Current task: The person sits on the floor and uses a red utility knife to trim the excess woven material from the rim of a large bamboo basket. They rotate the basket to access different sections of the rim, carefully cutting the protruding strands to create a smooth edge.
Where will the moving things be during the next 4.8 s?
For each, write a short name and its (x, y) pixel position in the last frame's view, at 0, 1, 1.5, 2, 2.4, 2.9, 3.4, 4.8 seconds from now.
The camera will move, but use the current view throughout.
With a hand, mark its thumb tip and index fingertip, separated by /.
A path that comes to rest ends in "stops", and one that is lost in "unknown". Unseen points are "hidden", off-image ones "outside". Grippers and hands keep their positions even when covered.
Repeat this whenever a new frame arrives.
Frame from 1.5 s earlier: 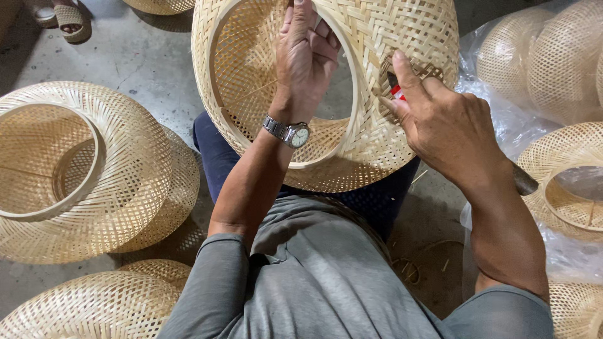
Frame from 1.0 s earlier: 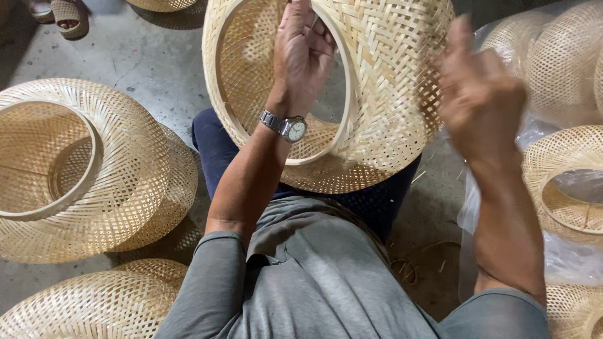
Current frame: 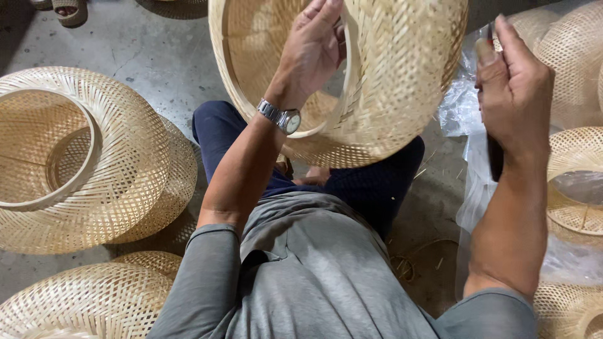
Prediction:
round woven bamboo basket: (339, 52) (323, 77) (320, 75) (315, 66) (320, 64) (343, 87) (334, 89) (330, 86)
knife with red band and long dark handle: (493, 104) (445, 130) (426, 148) (433, 138) (440, 145) (463, 131) (456, 152) (441, 136)
left hand: outside/(347, 3) (275, 58)/(312, 50) (269, 28)/(295, 17) (298, 40)/(312, 29) (332, 74)/(341, 70) (354, 132)/(366, 129) (320, 94)/(340, 76) (321, 93)/(343, 77)
right hand: (478, 48)/(496, 23) (407, 132)/(434, 69) (389, 134)/(414, 93) (409, 106)/(430, 83) (460, 101)/(444, 85) (440, 107)/(458, 69) (408, 143)/(411, 99) (376, 122)/(366, 90)

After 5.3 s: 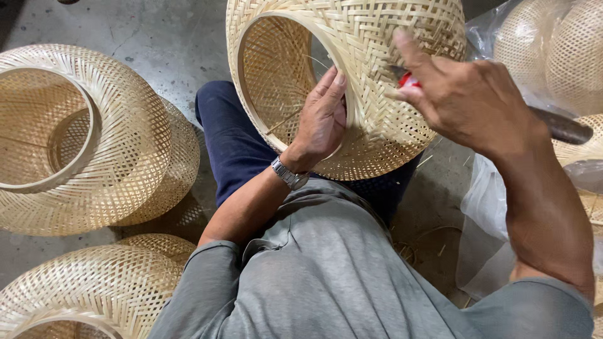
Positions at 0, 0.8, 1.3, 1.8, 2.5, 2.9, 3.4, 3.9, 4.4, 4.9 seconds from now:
knife with red band and long dark handle: (485, 102) (479, 91) (491, 71) (489, 86) (487, 72) (491, 66) (496, 66) (491, 65) (477, 70) (469, 112)
left hand: (338, 77)/(356, 59) (343, 79)/(365, 64) (343, 80)/(365, 67) (344, 77)/(364, 64) (334, 80)/(351, 63) (328, 80)/(346, 77) (329, 86)/(342, 86) (304, 86)/(320, 90) (246, 28)/(272, 34) outside
right hand: (396, 102)/(402, 35) (381, 95)/(369, 61) (399, 86)/(379, 62) (410, 66)/(399, 34) (435, 47)/(458, 2) (467, 40)/(464, 0) (452, 49)/(454, 15) (438, 52)/(452, 10) (417, 50)/(444, 15) (416, 77)/(423, 50)

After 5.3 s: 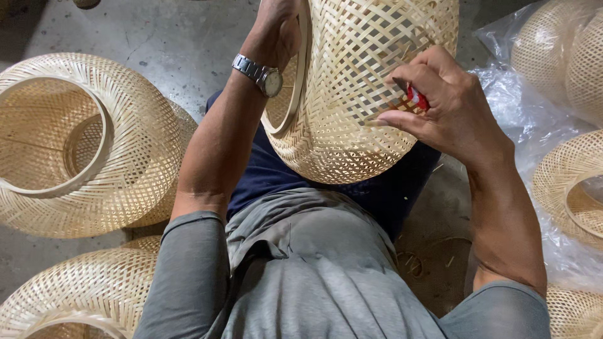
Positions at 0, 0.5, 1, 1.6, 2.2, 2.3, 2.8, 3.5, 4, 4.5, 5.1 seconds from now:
round woven bamboo basket: (360, 68) (360, 68) (357, 70) (355, 70) (358, 62) (356, 59) (345, 56) (350, 46) (344, 51) (335, 46) (329, 57)
knife with red band and long dark handle: (448, 113) (437, 111) (455, 126) (469, 127) (464, 121) (464, 122) (427, 140) (438, 147) (375, 174) (371, 178) (377, 173)
left hand: outside outside outside outside outside/(317, 3) outside/(320, 6) outside/(315, 1) (320, 22)/(324, 36) outside outside (315, 12)/(332, 12)
right hand: (377, 125)/(391, 77) (372, 131)/(383, 89) (407, 107)/(419, 67) (399, 110)/(390, 79) (445, 96)/(452, 79) (446, 96)/(449, 80) (405, 117)/(420, 83) (474, 85)/(441, 93) (399, 119)/(383, 136) (379, 140)/(372, 142) (391, 138)/(386, 138)

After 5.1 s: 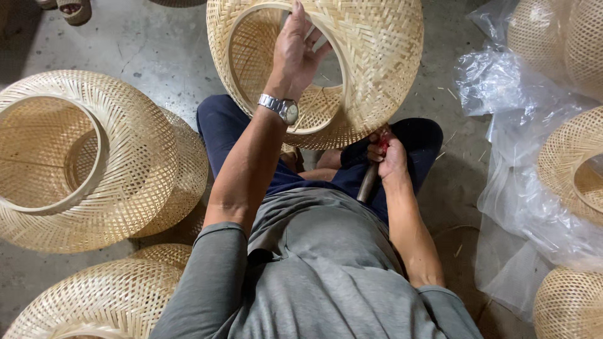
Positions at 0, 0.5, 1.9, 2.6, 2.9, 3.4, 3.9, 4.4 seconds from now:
round woven bamboo basket: (315, 52) (323, 57) (344, 61) (326, 54) (303, 37) (321, 49) (317, 49) (333, 66)
knife with red band and long dark handle: (375, 165) (439, 137) (491, 94) (480, 106) (470, 97) (455, 92) (464, 94) (476, 73)
left hand: (296, 7)/(314, 6) (313, 23)/(330, 31) (370, 75)/(377, 73) outside outside outside (347, 8)/(368, 1) (373, 94)/(389, 90)
right hand: (386, 128)/(381, 129) (434, 99)/(438, 96) (445, 79)/(472, 14) (430, 85)/(457, 32) (444, 72)/(445, 42) (385, 71)/(394, 9) (430, 37)/outside (470, 45)/(444, 27)

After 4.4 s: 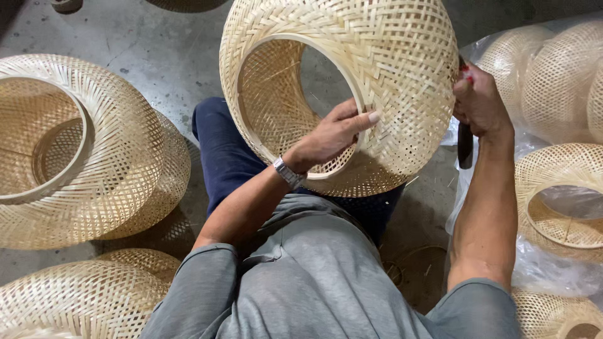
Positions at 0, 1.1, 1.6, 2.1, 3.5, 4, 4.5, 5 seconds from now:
round woven bamboo basket: (339, 85) (322, 65) (317, 70) (312, 72) (353, 96) stops
knife with red band and long dark handle: (465, 108) (391, 175) (382, 156) (424, 130) (464, 129) (462, 133) (457, 138) (448, 138)
left hand: (376, 115)/(390, 113) (314, 37)/(320, 60) (314, 63)/(327, 80) (306, 86)/(312, 91) (311, 106)/(312, 110) (316, 107)/(311, 114) (316, 111)/(306, 120) (315, 112)/(306, 119)
right hand: (464, 83)/(439, 65) (403, 137)/(394, 141) (357, 127)/(384, 96) (404, 97)/(418, 83) (413, 139)/(406, 113) (412, 141)/(410, 128) (412, 146)/(410, 132) (406, 152)/(412, 138)

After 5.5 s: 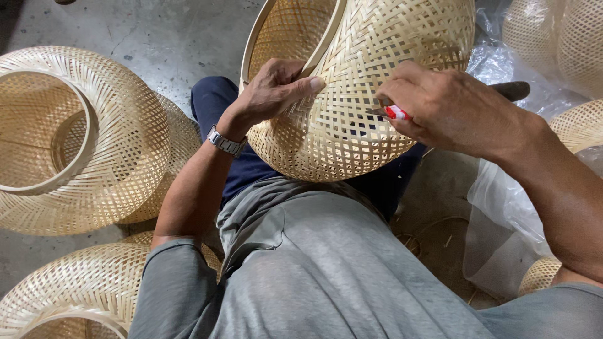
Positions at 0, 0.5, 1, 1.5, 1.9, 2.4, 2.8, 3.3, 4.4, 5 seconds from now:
round woven bamboo basket: (357, 68) (355, 68) (355, 68) (362, 65) (390, 40) (362, 27) (344, 31) (327, 28) (335, 40) (331, 59)
knife with red band and long dark handle: (445, 102) (444, 104) (436, 114) (459, 129) (479, 120) (439, 110) (423, 117) (419, 139) (428, 156) (426, 162)
left hand: (319, 85)/(313, 94) (320, 87)/(311, 97) (317, 88)/(312, 96) (304, 82)/(293, 104) outside/(315, 0) outside/(325, 9) outside outside (320, 1)/(340, 11) (329, 38)/(337, 39)
right hand: (391, 115)/(385, 97) (396, 118)/(392, 103) (388, 124)/(379, 101) (469, 76)/(447, 77) (476, 75)/(482, 67) (433, 79)/(437, 64) (413, 95)/(421, 77) (428, 98)/(418, 99) (439, 117)/(427, 118) (432, 118)/(423, 128)

